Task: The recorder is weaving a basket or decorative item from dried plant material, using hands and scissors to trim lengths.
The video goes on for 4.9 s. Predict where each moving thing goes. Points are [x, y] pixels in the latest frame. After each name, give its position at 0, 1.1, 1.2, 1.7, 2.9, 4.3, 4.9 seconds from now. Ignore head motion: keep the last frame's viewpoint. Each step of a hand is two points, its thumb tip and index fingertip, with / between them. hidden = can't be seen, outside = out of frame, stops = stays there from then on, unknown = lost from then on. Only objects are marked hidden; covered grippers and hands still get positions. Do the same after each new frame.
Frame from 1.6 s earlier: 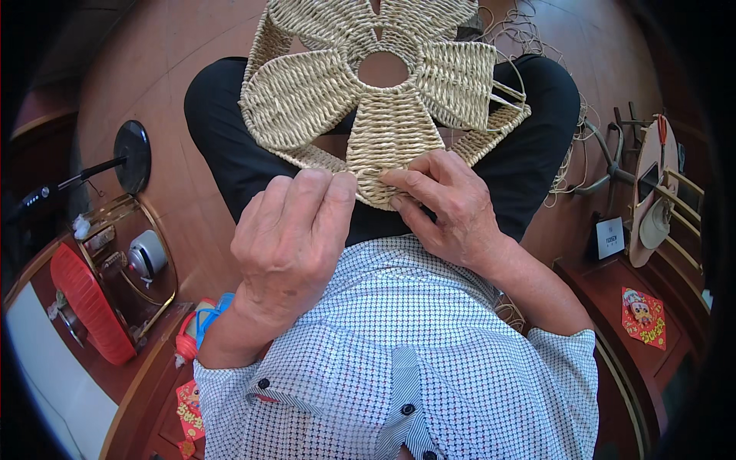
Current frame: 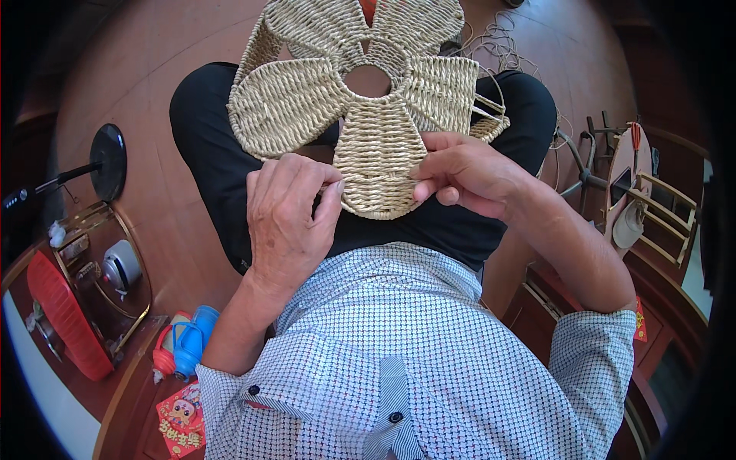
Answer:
short piece of straw cord: hidden [258, 201] [258, 201] [267, 220] hidden [294, 198] [489, 159]
left hand: [330, 184]/[330, 181] [364, 194]/[370, 184] [365, 190]/[370, 181] [367, 178]/[370, 172] [373, 170]/[374, 160] [401, 181]/[425, 159] [305, 154]/[305, 137]
right hand: [417, 168]/[395, 158] [399, 179]/[383, 163] [399, 180]/[383, 161] [398, 185]/[381, 161] [415, 183]/[400, 145] [434, 178]/[416, 135] [530, 155]/[528, 133]

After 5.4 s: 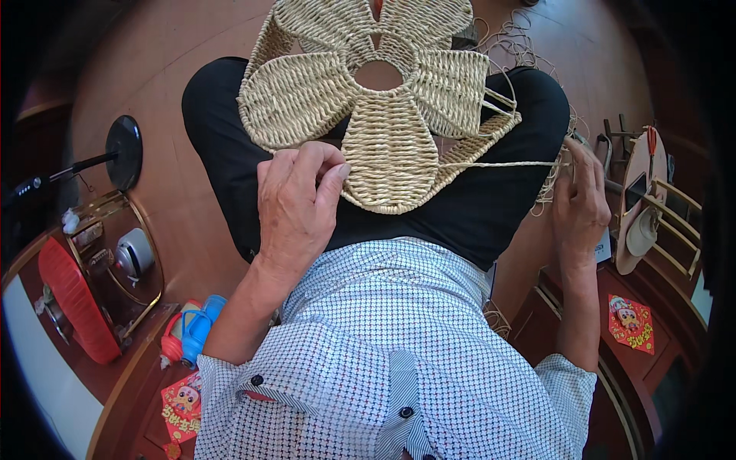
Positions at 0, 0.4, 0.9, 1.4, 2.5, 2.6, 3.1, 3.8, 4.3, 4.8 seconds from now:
short piece of straw cord: [512, 164] [506, 174] [489, 170] stops
left hand: [341, 169]/[336, 163] [346, 163]/[337, 158] [356, 175]/[337, 164] [368, 175]/[337, 165] [406, 179]/[418, 166] [405, 179]/[421, 164] [408, 203]/[434, 169] [414, 204]/[423, 157] [411, 207]/[417, 163] [401, 206]/[421, 183]
right hand: [568, 171]/[566, 146] [482, 177]/[487, 150] [484, 169]/[496, 166] [484, 172]/[498, 170] [482, 176]/[497, 175] [482, 176]/[498, 175] [481, 176]/[497, 177] [484, 167]/[501, 171] stops

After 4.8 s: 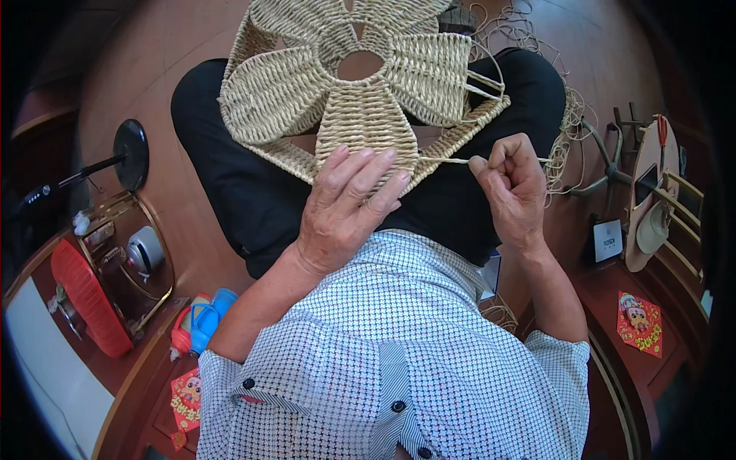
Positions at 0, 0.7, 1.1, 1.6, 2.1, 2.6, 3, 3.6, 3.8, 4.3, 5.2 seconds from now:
orange-handled scissors: hidden hidden hidden [260, 173] [276, 165] [290, 173] [285, 179] [223, 181] [138, 164] [379, 231] [397, 202]
short piece of straw cord: [478, 161] [487, 164] [479, 164] hidden hidden hidden hidden [461, 167] [458, 165] [446, 161] [441, 163]
left hand: [388, 200]/[404, 176] [304, 179]/[293, 150] [189, 168]/[188, 153] [247, 192]/[248, 186] [282, 169]/[275, 162] [298, 177]/[291, 178] [294, 185]/[277, 184] [236, 173]/[235, 180] [162, 147]/[170, 157] [392, 276]/[396, 288] [414, 235]/[423, 247]
right hand: [474, 160]/[494, 165] [482, 166]/[488, 152] [453, 170]/[462, 160] [476, 156]/[482, 167] [491, 156]/[504, 172] [494, 160]/[510, 177] [489, 163]/[508, 181] [462, 166]/[471, 179] [460, 162]/[466, 176] [455, 159]/[457, 173] [451, 163]/[452, 173]

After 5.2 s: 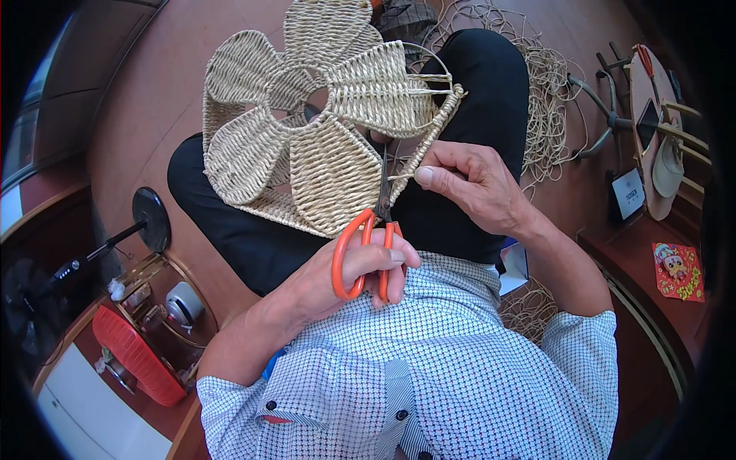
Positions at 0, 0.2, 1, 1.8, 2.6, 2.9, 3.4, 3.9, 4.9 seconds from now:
orange-handled scissors: [377, 227] [381, 226] [212, 263] [199, 231] [156, 224] [151, 224] [116, 182] [392, 165] [180, 247]
short piece of straw cord: [414, 176] [416, 172] [259, 250] hidden hidden hidden hidden hidden hidden
long length of straw cord: hidden hidden hidden hidden hidden hidden [546, 101] [481, 178] [433, 199]
left hand: [398, 254]/[415, 262] [404, 257]/[413, 267] [256, 253]/[260, 249] [215, 221]/[218, 219] [162, 205]/[171, 202] [162, 208]/[170, 205] [143, 158]/[149, 158] [443, 178]/[445, 169] [202, 239]/[200, 245]
right hand: [421, 174]/[430, 182] [426, 164]/[434, 175] [277, 259]/[283, 251] [572, 84]/[567, 80] [492, 134]/[494, 120] [462, 116]/[465, 105] [551, 93]/[553, 90] [441, 205]/[458, 200] [598, 126]/[594, 130]

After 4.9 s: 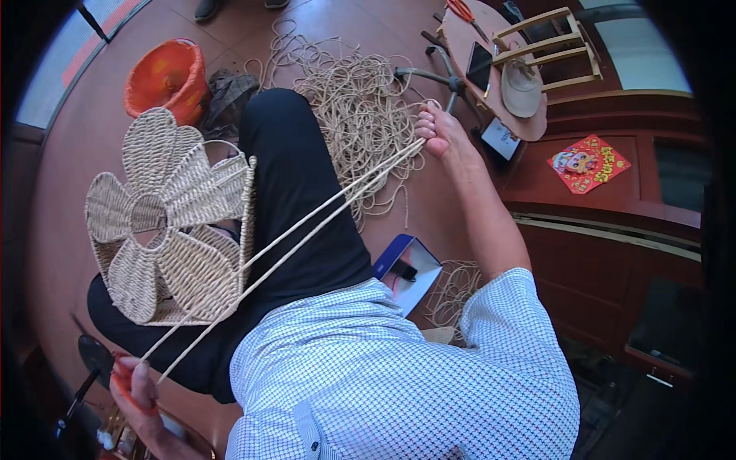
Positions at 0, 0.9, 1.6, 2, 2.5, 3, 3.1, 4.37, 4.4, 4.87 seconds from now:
orange-handled scissors: [122, 374] [128, 404] [100, 403] [273, 193] [275, 297] [196, 368] [165, 376] [110, 394] [104, 390] [298, 216]
long length of straw cord: [282, 255] [300, 259] [326, 288] [334, 229] [331, 269] [316, 289] [308, 295] [299, 281] [297, 284] [336, 270]
left hand: [135, 362]/[137, 368] [128, 393]/[128, 391] [112, 387]/[107, 372] [301, 228]/[291, 207] [300, 315]/[302, 320] [214, 369]/[215, 370] [184, 374]/[185, 375] [113, 384]/[105, 378] [117, 380]/[109, 368] [329, 232]/[325, 223]
right hand: [428, 100]/[425, 106] [452, 108]/[446, 104] [436, 108]/[421, 103] [381, 123]/[342, 125] [396, 115]/[376, 115] [451, 105]/[439, 102] [450, 107]/[441, 104] [453, 108]/[443, 107] [447, 104]/[437, 104] [351, 94]/[332, 103]

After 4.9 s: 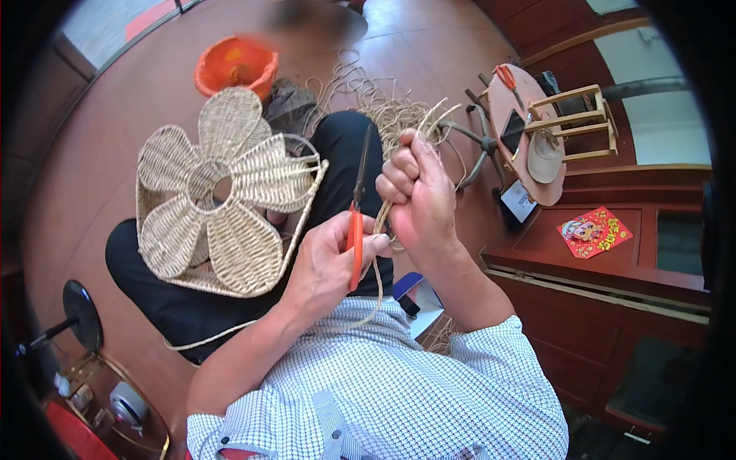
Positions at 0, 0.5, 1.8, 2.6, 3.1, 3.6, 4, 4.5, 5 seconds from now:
orange-handled scissors: [357, 219] [188, 314] [115, 386] [99, 454] [86, 433] [90, 340] [167, 364] [149, 357] [193, 345]
long length of straw cord: [377, 270] [301, 261] [220, 312] [182, 270] [102, 354] [144, 354] [129, 354] [128, 359] [122, 374]
left hand: [381, 236]/[375, 231] [211, 331]/[213, 334] [123, 378]/[123, 375] [95, 442]/[96, 442] [87, 416]/[83, 410] [103, 329]/[103, 322] [181, 375]/[197, 349] [168, 369]/[182, 354] [201, 335]/[207, 341]
right hand: [421, 133]/[405, 136] [476, 114]/[470, 115] [529, 82]/[529, 74] unknown

